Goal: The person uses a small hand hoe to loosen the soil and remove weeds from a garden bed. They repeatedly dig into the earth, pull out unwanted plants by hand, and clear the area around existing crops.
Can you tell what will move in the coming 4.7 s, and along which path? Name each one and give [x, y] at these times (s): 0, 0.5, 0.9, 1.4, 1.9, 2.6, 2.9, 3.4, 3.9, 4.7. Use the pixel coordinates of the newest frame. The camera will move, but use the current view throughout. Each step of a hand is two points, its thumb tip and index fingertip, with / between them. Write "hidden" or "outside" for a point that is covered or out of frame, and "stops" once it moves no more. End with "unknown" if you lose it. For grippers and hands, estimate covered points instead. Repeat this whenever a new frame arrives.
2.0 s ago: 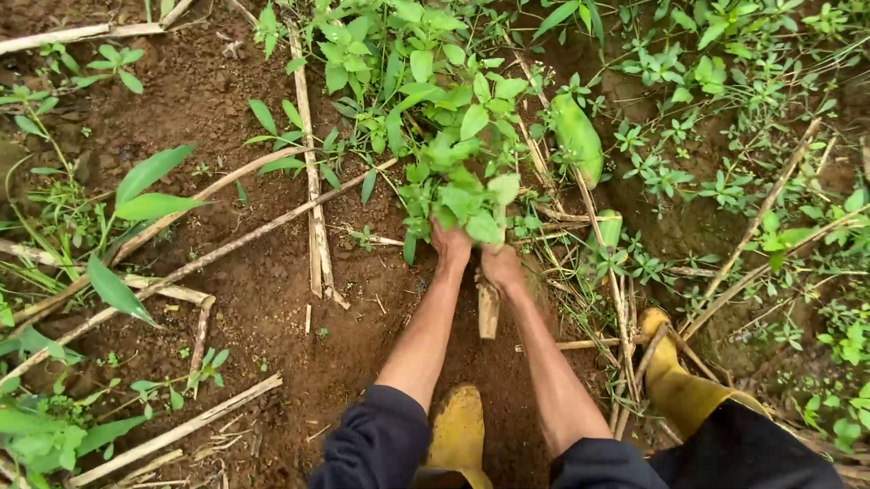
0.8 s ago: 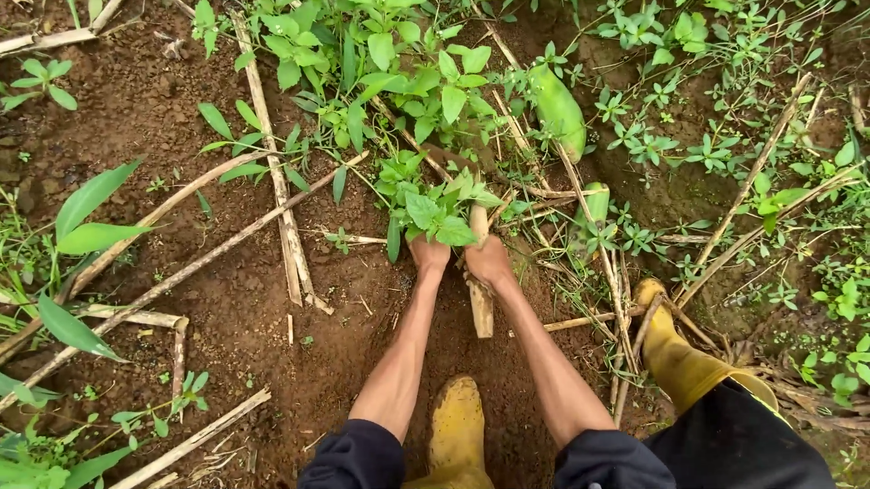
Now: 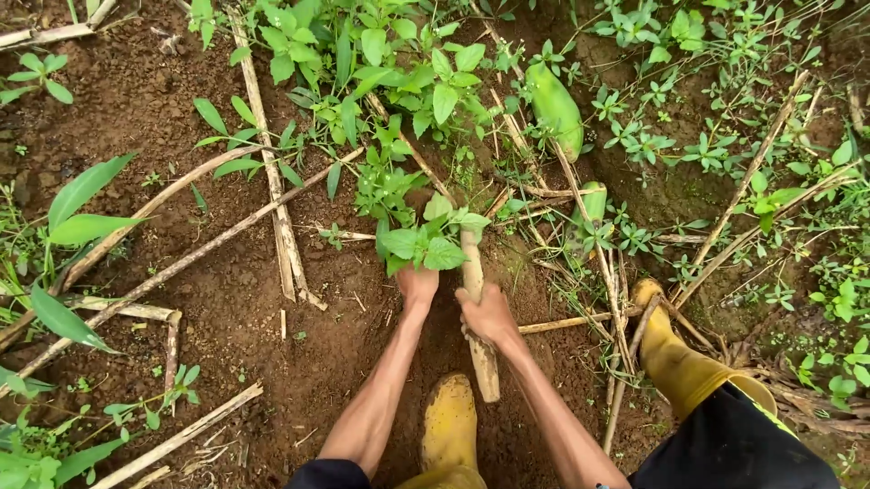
small hand hoe with wooden handle: [472, 278] [455, 260] [465, 264] [486, 318] [572, 276] [538, 289] [567, 261] [502, 267] [530, 245] [428, 224]
broad-leaved weed bunch: [424, 238] [418, 248] [427, 253] [463, 278] [603, 192] [547, 167] stops
long thin dry stalk: [188, 261] [188, 261] [188, 261] [188, 261] [188, 261] [188, 261] [188, 261] [188, 261] [188, 261] [217, 321]
left hand: [467, 260]/[445, 231] [465, 265]/[445, 230] [479, 282]/[460, 239] [493, 297]/[477, 248] [586, 199]/[571, 160] [467, 259]/[476, 259] [534, 287]/[529, 261] [413, 241]/[411, 208] [383, 261]/[382, 247] [345, 264]/[337, 248]
right hand: [460, 295]/[462, 303] [444, 286]/[454, 287] [449, 284]/[453, 286] [474, 322]/[480, 323] [557, 290]/[556, 294] [521, 308]/[527, 317] [544, 282]/[552, 287] [483, 295]/[492, 305] [505, 278]/[514, 278] [431, 255]/[443, 243]

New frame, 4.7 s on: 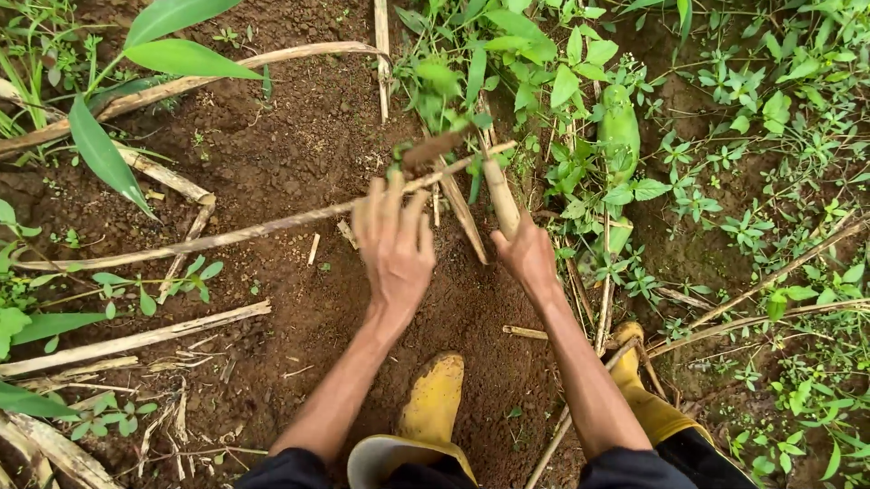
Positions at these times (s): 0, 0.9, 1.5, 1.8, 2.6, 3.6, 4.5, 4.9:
small hand hoe with wooden handle: [503, 204] [530, 246] [503, 281] [546, 233] [427, 271] [572, 264] [462, 141] [520, 176]
long thin dry stalk: [279, 224] [584, 297] stops
short reddish stalk piece: [185, 250] [185, 250] [392, 221] hidden hidden hidden hidden hidden
left hand: [423, 214]/[424, 195] [432, 237]/[454, 234] [438, 242]/[403, 210] [519, 190]/[493, 159] [351, 237]/[352, 210] [439, 239]/[414, 207] [407, 106]/[379, 72] [420, 100]/[386, 67]
right hand: [495, 236]/[508, 228] [510, 281]/[507, 278] [480, 304]/[482, 313] [529, 239]/[519, 251] [410, 303]/[413, 303] [549, 293]/[559, 288] [444, 179]/[458, 173] [492, 204]/[491, 207]

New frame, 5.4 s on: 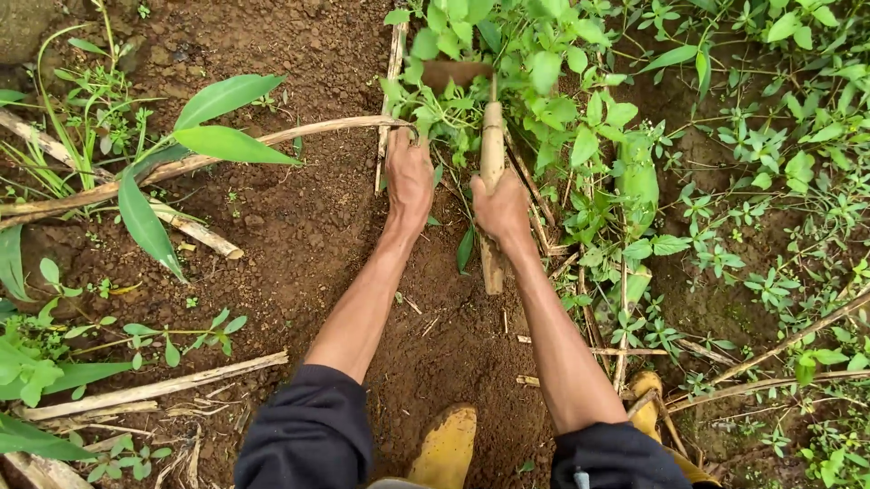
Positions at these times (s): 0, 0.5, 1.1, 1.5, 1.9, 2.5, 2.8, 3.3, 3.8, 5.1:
small hand hoe with wooden handle: [492, 156] [479, 192] [471, 200] [470, 193] [471, 206] [477, 257] [483, 243] [607, 343] [567, 202] [542, 274]
small thin-stemmed weed bunch: [438, 109] [449, 110] [441, 130] [448, 129] [453, 132] [466, 215] [457, 240] [596, 288] hidden hidden
left hand: [419, 154]/[426, 149] [440, 142]/[401, 113] [409, 153]/[426, 173] [409, 166]/[426, 185] [403, 176]/[422, 200] [419, 259]/[429, 277] [437, 289]/[444, 311] [568, 321]/[562, 309] [514, 215]/[515, 187] [474, 235]/[465, 202]
right hand: [476, 185]/[484, 185] [461, 217]/[468, 223] [458, 211]/[456, 223] [458, 197]/[457, 212] [457, 228]/[458, 243] [466, 266]/[464, 281] [466, 259]/[470, 281] [591, 351]/[587, 365] [553, 204]/[542, 220] [528, 282]/[526, 305]

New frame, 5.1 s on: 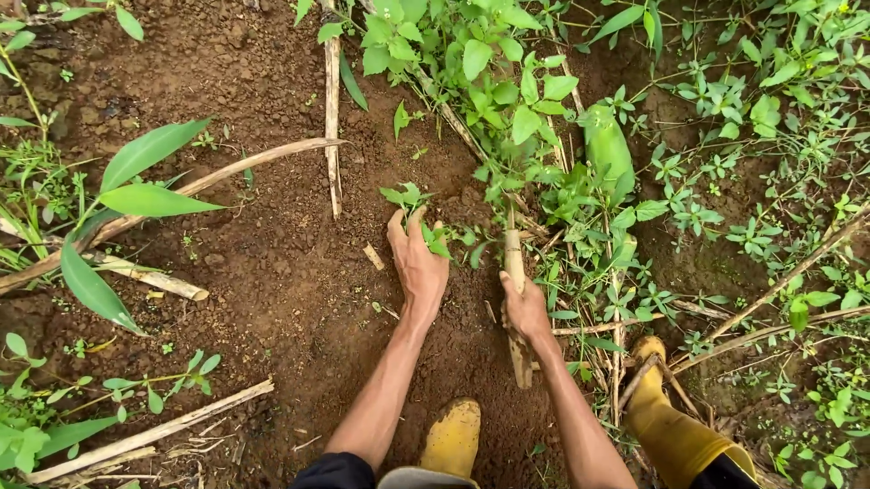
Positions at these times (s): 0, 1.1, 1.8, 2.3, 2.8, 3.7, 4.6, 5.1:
small hand hoe with wooden handle: [514, 265] [529, 232] [550, 297] [540, 233] [542, 272] [532, 261] [514, 210] [489, 253]
left hand: [434, 240]/[420, 208] [481, 306]/[487, 289] [490, 309]/[496, 291] [488, 314]/[493, 294] [491, 287]/[495, 268] [488, 302]/[491, 287] [480, 266]/[477, 253] [373, 301]/[375, 283]
right hand: [501, 275]/[503, 297] [512, 230]/[507, 246] [546, 305]/[538, 328] [515, 231]/[520, 255] [535, 276]/[524, 298] [519, 265]/[516, 287] [493, 220]/[501, 244] [476, 272]/[482, 296]

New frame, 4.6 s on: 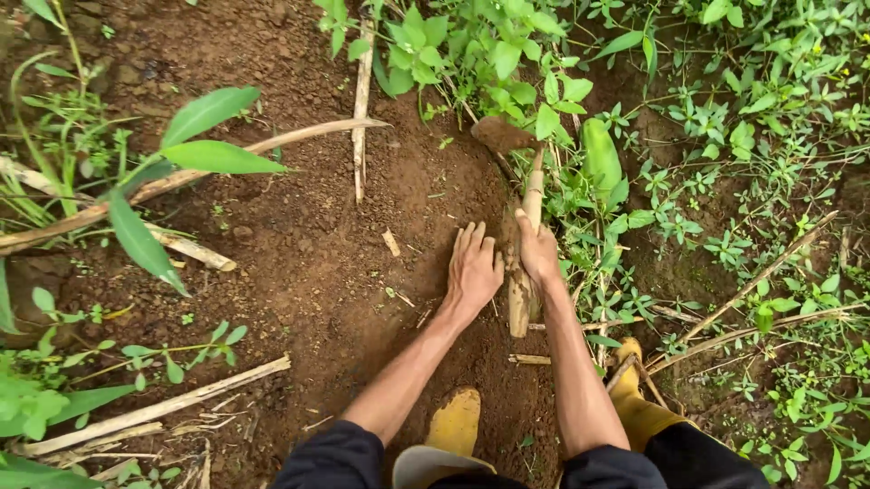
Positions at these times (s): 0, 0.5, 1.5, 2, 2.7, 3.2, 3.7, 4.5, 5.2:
small hand hoe with wooden handle: [531, 206] [502, 247] [476, 210] [505, 181] [554, 202] [531, 197] [509, 151] stops
straight pale dry stalk: [362, 95] [362, 95] [362, 95] [444, 111] [418, 33] stops
leafy long-stemmed weed bunch: [421, 52] [421, 52] [421, 52] [421, 52] [421, 52] [421, 52] [421, 52] [445, 142] [470, 138]
left hand: [497, 258]/[493, 246] [400, 283]/[402, 266] [393, 229]/[365, 194] [454, 210]/[464, 189] [424, 217]/[413, 199] [434, 216]/[413, 181] [453, 184]/[438, 151] [461, 135]/[436, 129] [428, 118]/[456, 143]
right hand: [513, 215]/[515, 239] [490, 265]/[492, 289] [469, 220]/[463, 245] [491, 193]/[502, 205] [571, 181]/[545, 201] [530, 186]/[520, 202] [498, 146]/[498, 164] [481, 144]/[481, 163] [497, 147]/[488, 170]

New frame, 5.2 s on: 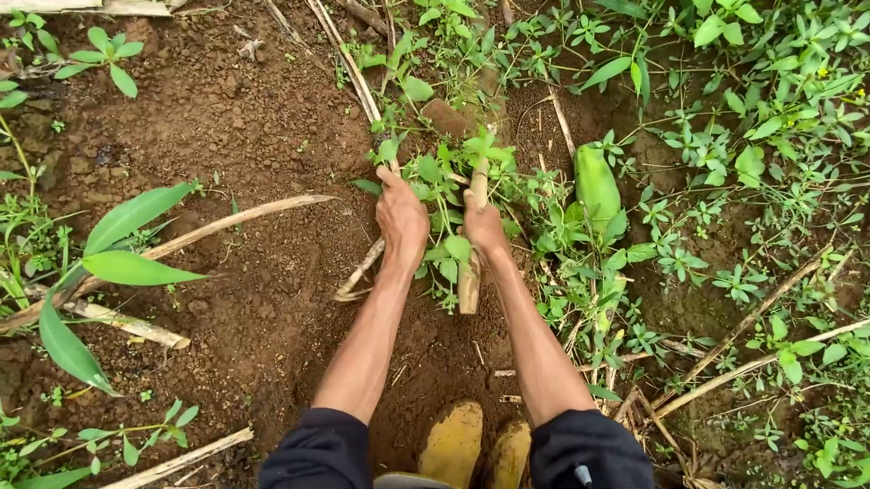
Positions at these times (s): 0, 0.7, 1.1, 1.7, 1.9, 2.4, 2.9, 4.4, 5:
small hand hoe with wooden handle: [476, 197] [483, 228] [479, 228] [490, 240] [496, 226] [477, 215] [479, 235] [477, 226] [492, 229]
leafy long-stemmed weed bunch: [432, 190] [436, 205] [420, 214] [390, 202] [381, 191] [393, 184] [399, 213] [386, 262] [381, 292]
left hand: [381, 178]/[416, 198] [391, 223]/[414, 222] [415, 230]/[423, 230] [423, 173]/[423, 205] [403, 170]/[414, 190] [420, 212]/[426, 212] [420, 217]/[420, 214] [428, 229]/[431, 227] [417, 252]/[417, 249]
right hand: [466, 194]/[462, 214] [468, 231]/[472, 241] [465, 229]/[466, 240] [470, 243]/[478, 256] [484, 227]/[479, 241] [451, 223]/[468, 230] [461, 240]/[469, 246] [459, 251]/[475, 241] [475, 246]/[480, 240]

